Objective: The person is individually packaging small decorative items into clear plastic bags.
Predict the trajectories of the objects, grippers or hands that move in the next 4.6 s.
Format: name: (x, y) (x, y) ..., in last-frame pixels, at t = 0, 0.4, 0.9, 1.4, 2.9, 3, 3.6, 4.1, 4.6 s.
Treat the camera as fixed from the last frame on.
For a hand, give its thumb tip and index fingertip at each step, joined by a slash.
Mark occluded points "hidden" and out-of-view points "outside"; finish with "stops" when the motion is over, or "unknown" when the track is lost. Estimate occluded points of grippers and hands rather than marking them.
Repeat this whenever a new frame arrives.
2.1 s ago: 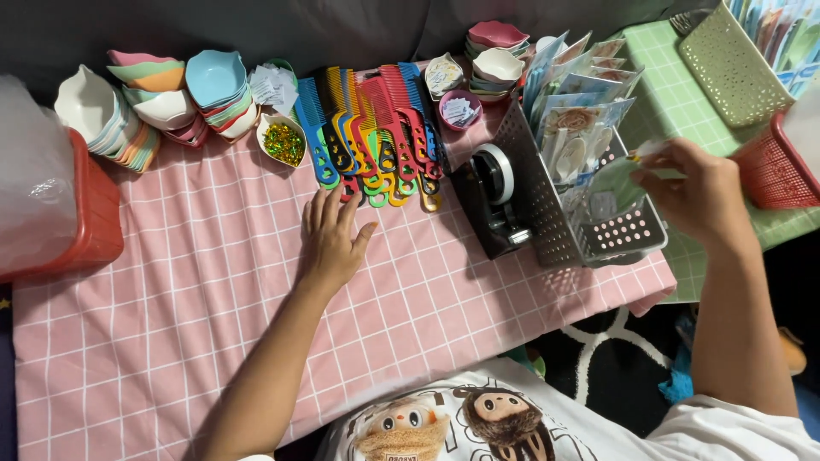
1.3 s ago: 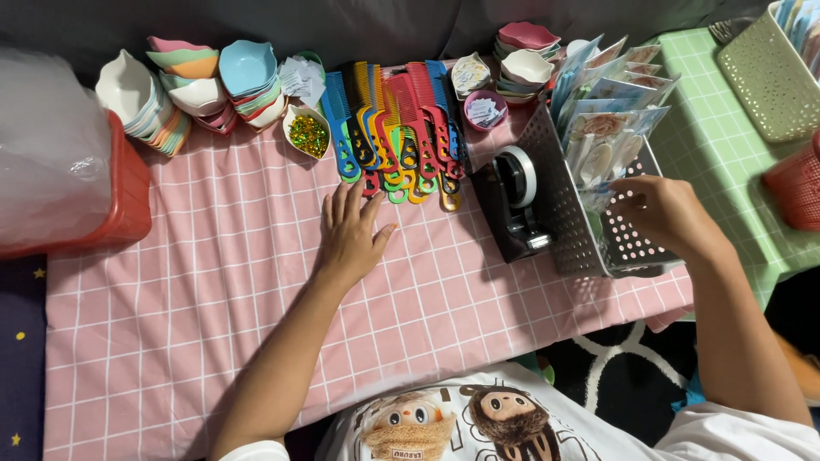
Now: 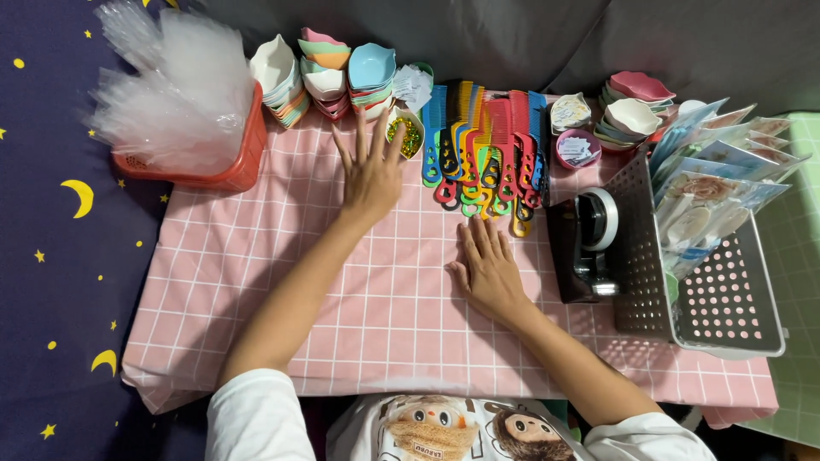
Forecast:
blue leaf-shaped dish: (372, 64) (372, 64) (374, 63) (404, 92) (456, 254) stops
left hand: (403, 160)/(405, 126) (369, 82)/(369, 84) (362, 78)/(367, 71) (400, 114)/(403, 118) (441, 215)/(446, 205) (417, 156)/(425, 153) (401, 98)/(410, 83) (402, 87)/(413, 74) (432, 124)/(433, 116)
right hand: (449, 265)/(463, 226) (453, 263)/(463, 224) (453, 263)/(463, 225) (453, 262)/(463, 225) (479, 238)/(473, 228) (479, 240)/(472, 228) (476, 243)/(471, 232) stops

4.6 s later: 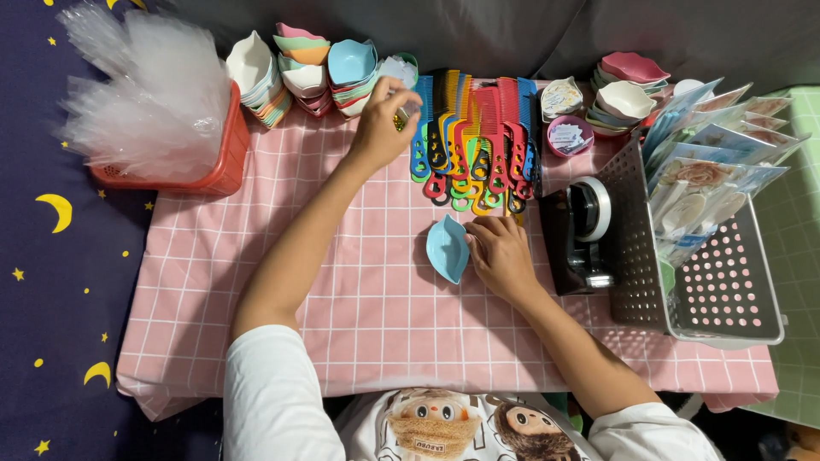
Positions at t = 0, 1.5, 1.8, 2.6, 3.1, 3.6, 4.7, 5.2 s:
small white paper label: (410, 108) (451, 245) (448, 244) stops
clear plastic bag: hidden hidden hidden hidden (146, 52) hidden (438, 280) (439, 296)
left hand: (417, 114)/(418, 106) (446, 238)/(440, 240) (443, 229)/(443, 228) (199, 107)/(190, 92) (163, 75)/(176, 81) unknown
right hand: (466, 238)/(464, 226) (466, 239)/(464, 228) (467, 238)/(465, 229) (465, 240)/(466, 227) (465, 241)/(465, 227) (465, 240)/(466, 226) (466, 245)/(464, 215) (457, 257)/(461, 261)

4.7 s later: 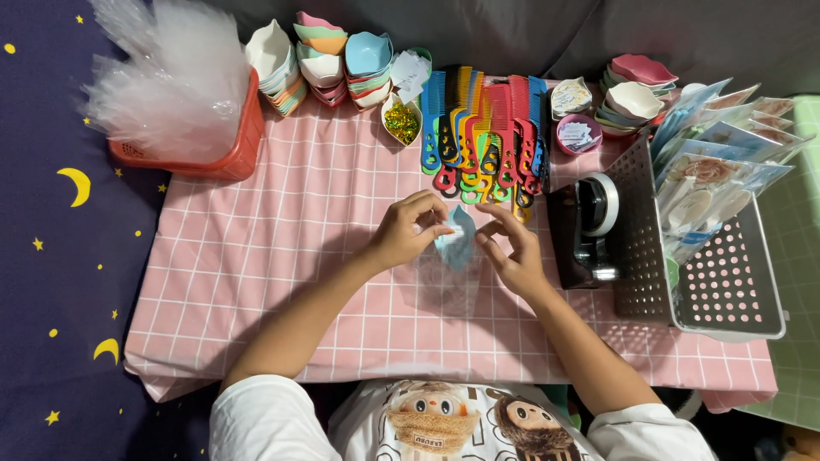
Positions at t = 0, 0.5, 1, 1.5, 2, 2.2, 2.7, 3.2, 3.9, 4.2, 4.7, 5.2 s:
blue leaf-shaped dish: (455, 237) (455, 237) (455, 237) (455, 237) (455, 237) (455, 237) (453, 238) (454, 238) (492, 230) (475, 232) (474, 223) (513, 109)
small white paper label: (452, 233) (452, 233) (452, 233) (452, 233) (452, 233) (452, 233) (452, 234) (454, 235) (481, 230) (468, 229) (465, 220) (506, 111)
clear plastic bag: (447, 269) (448, 285) (437, 266) (398, 234) (401, 231) (408, 226) (405, 226) (407, 223) (412, 222) (432, 198) (429, 203) (429, 180)
left hand: (456, 231)/(449, 221) (459, 247)/(447, 245) (423, 214)/(419, 221) (383, 174)/(386, 180) (385, 175)/(388, 184) (386, 175)/(389, 184) (393, 184)/(392, 185) (396, 181)/(397, 178) (402, 176)/(404, 174) (420, 165)/(424, 166) (425, 171)/(427, 174) (443, 144)/(450, 142)
right hand: (476, 235)/(475, 206) (466, 247)/(470, 252) (490, 227)/(484, 212) (480, 225)/(475, 212) (474, 229)/(470, 209) (470, 231)/(468, 208) (465, 231)/(461, 207) (468, 232)/(465, 206) (506, 219)/(501, 207) (490, 219)/(484, 209) (488, 212)/(484, 200) (531, 107)/(535, 89)

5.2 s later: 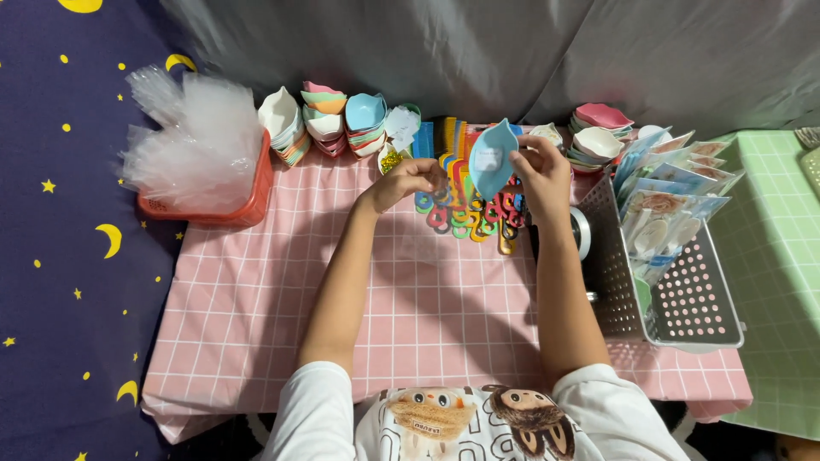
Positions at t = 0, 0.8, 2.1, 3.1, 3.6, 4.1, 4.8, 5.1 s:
blue leaf-shaped dish: (493, 159) (459, 159) (448, 172) (448, 176) (447, 177) (446, 188) (452, 189) (453, 194)
small white paper label: (488, 160) (454, 164) (444, 177) (445, 180) (445, 182) (444, 193) (448, 193) (449, 198)
clear plastic bag: (425, 220) (447, 220) (437, 219) (438, 211) (442, 201) (446, 193) stops
left hand: (436, 189)/(442, 187) (443, 193)/(443, 187) (446, 182)/(436, 154) (444, 190)/(442, 175) (444, 177)/(436, 158) (445, 176)/(439, 157) (447, 185)/(451, 173) (449, 186)/(452, 173)
right hand: (509, 156)/(511, 141) (474, 151)/(475, 133) (459, 179)/(461, 138) (461, 185)/(455, 136) (461, 176)/(453, 143) (459, 171)/(456, 154) (461, 161)/(460, 154) (459, 162)/(457, 160)

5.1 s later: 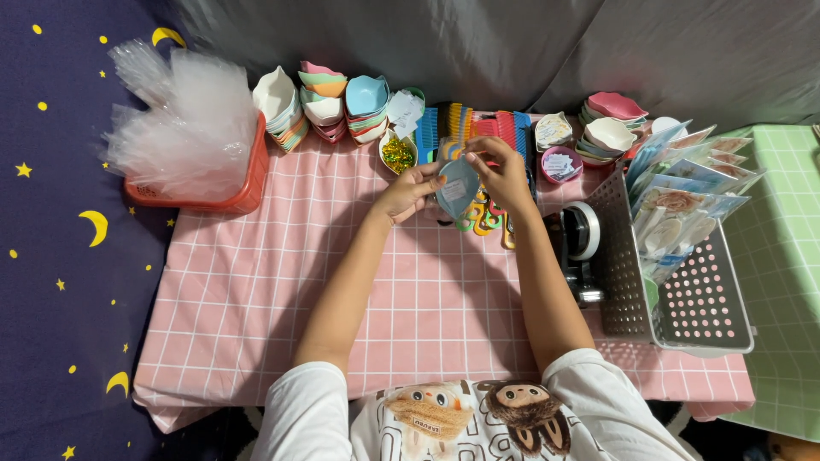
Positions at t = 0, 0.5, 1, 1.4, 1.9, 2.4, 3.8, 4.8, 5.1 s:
blue leaf-shaped dish: (457, 186) (458, 186) (458, 184) (456, 186) (449, 171) (451, 168) (455, 181) (455, 193) (454, 193)
clear plastic bag: (456, 181) (457, 178) (457, 176) (456, 176) (450, 158) (449, 156) (454, 171) (456, 182) (454, 182)
left hand: (454, 177)/(458, 163) (450, 169)/(455, 155) (449, 172)/(454, 153) (448, 179)/(454, 159) (439, 161)/(442, 147) (434, 149)/(441, 143) (454, 153)/(449, 135) (467, 156)/(465, 150) (464, 156)/(463, 152)
right hand: (465, 151)/(464, 149) (474, 144)/(476, 147) (465, 161)/(466, 144) (471, 155)/(472, 157) (489, 135)/(496, 119) (467, 142)/(462, 140) (476, 141)/(462, 146) (478, 150)/(460, 158) (468, 154)/(453, 152)

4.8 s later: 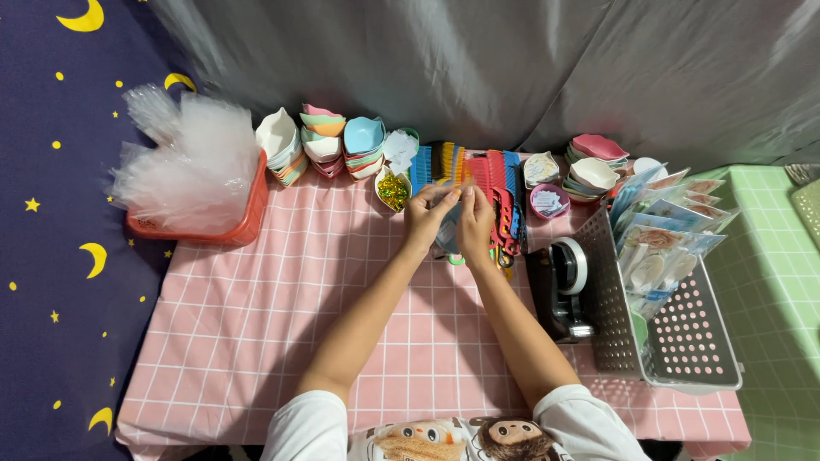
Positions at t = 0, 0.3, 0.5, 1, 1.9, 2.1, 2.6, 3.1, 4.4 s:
blue leaf-shaped dish: (448, 228) (447, 228) (445, 227) (446, 226) (447, 235) (445, 237) (439, 240) (437, 239) (425, 290)
clear plastic bag: (448, 218) (447, 218) (447, 218) (447, 218) (447, 226) (445, 229) (439, 232) (437, 232) (424, 285)
left hand: (459, 193)/(457, 188) (456, 193)/(456, 189) (455, 193)/(458, 184) (453, 192)/(454, 187) (449, 193)/(449, 188) (445, 194)/(446, 187) (441, 196)/(442, 186) (437, 202)/(442, 197) (425, 265)/(431, 261)
right hand: (470, 188)/(453, 195) (460, 191)/(446, 190) (460, 190)/(448, 188) (464, 188)/(448, 197) (450, 198)/(449, 212) (438, 207)/(442, 212) (436, 207)/(434, 216) (442, 201)/(429, 187) (421, 195)/(418, 192)

